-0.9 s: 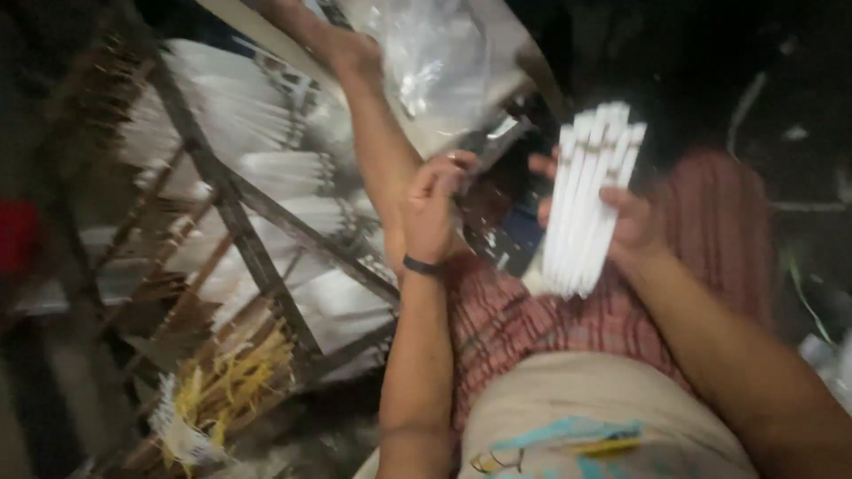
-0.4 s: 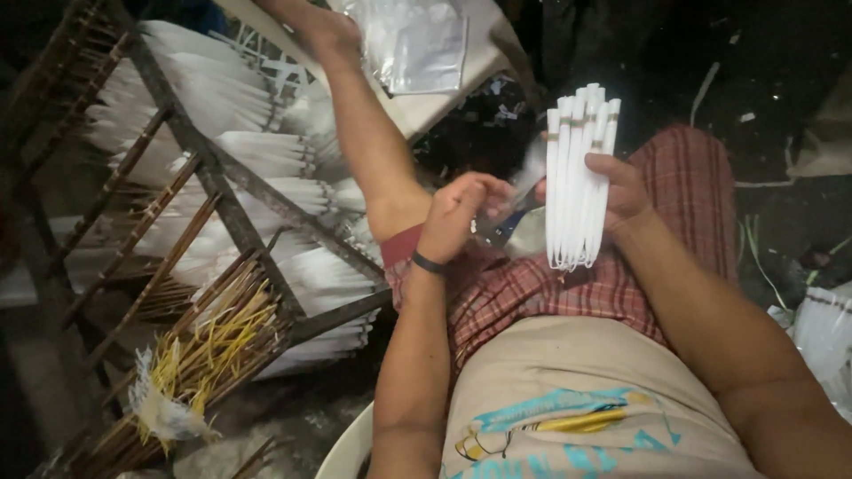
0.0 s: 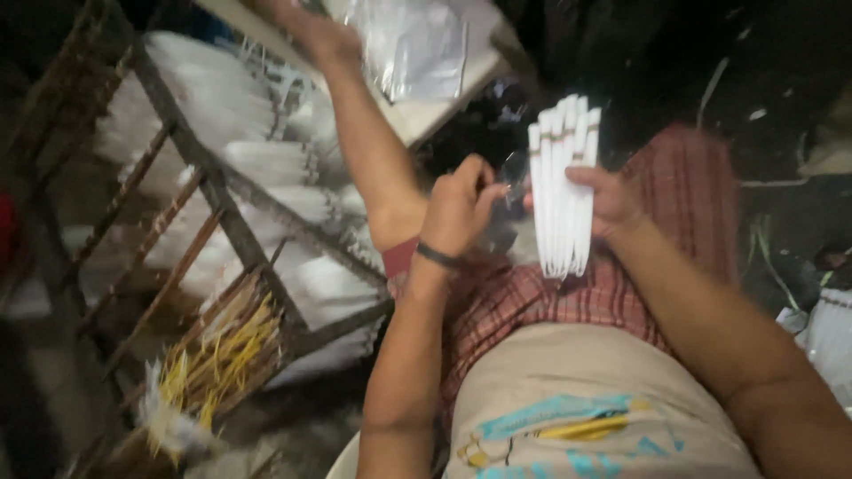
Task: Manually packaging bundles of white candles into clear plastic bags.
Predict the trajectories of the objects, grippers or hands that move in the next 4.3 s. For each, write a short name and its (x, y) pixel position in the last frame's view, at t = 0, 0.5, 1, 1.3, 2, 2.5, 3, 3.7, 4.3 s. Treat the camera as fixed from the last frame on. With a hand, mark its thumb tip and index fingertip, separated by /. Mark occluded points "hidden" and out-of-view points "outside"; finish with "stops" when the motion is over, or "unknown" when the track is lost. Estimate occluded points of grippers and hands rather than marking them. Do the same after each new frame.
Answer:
bundle of white candles: (564, 186) (553, 216) (549, 220) (560, 207) (549, 258) (533, 273) (531, 274) (380, 288) (322, 308)
clear plastic bag: (509, 200) (506, 205) (495, 207) (494, 219) (497, 182) (491, 200) (484, 195) (394, 289) (311, 301)
left hand: (502, 190)/(491, 185) (513, 197)/(508, 196) (507, 209)/(509, 201) (462, 213)/(471, 189) (482, 227)/(491, 186) (473, 238)/(491, 193) (493, 242)/(514, 194) (364, 279)/(376, 268) (313, 331)/(266, 263)
right hand: (576, 161)/(532, 169) (559, 177)/(519, 184) (551, 192)/(515, 188) (551, 186)/(525, 185) (536, 220)/(503, 249) (501, 223)/(490, 234) (496, 268)/(489, 215) (419, 277)/(413, 254) (344, 275)/(300, 253)

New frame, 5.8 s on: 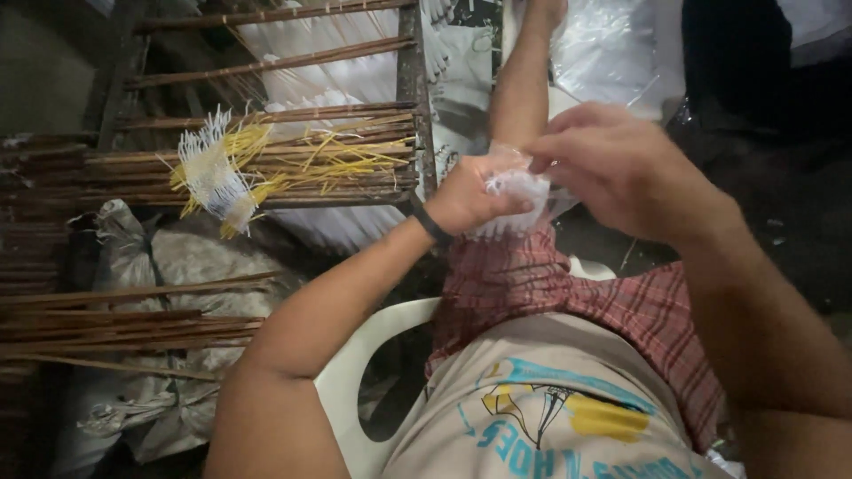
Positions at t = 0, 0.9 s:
clear plastic bag: (516, 190) (516, 213)
left hand: (532, 207)/(534, 167) (533, 187)/(502, 198)
right hand: (549, 171)/(534, 153) (571, 196)/(545, 183)

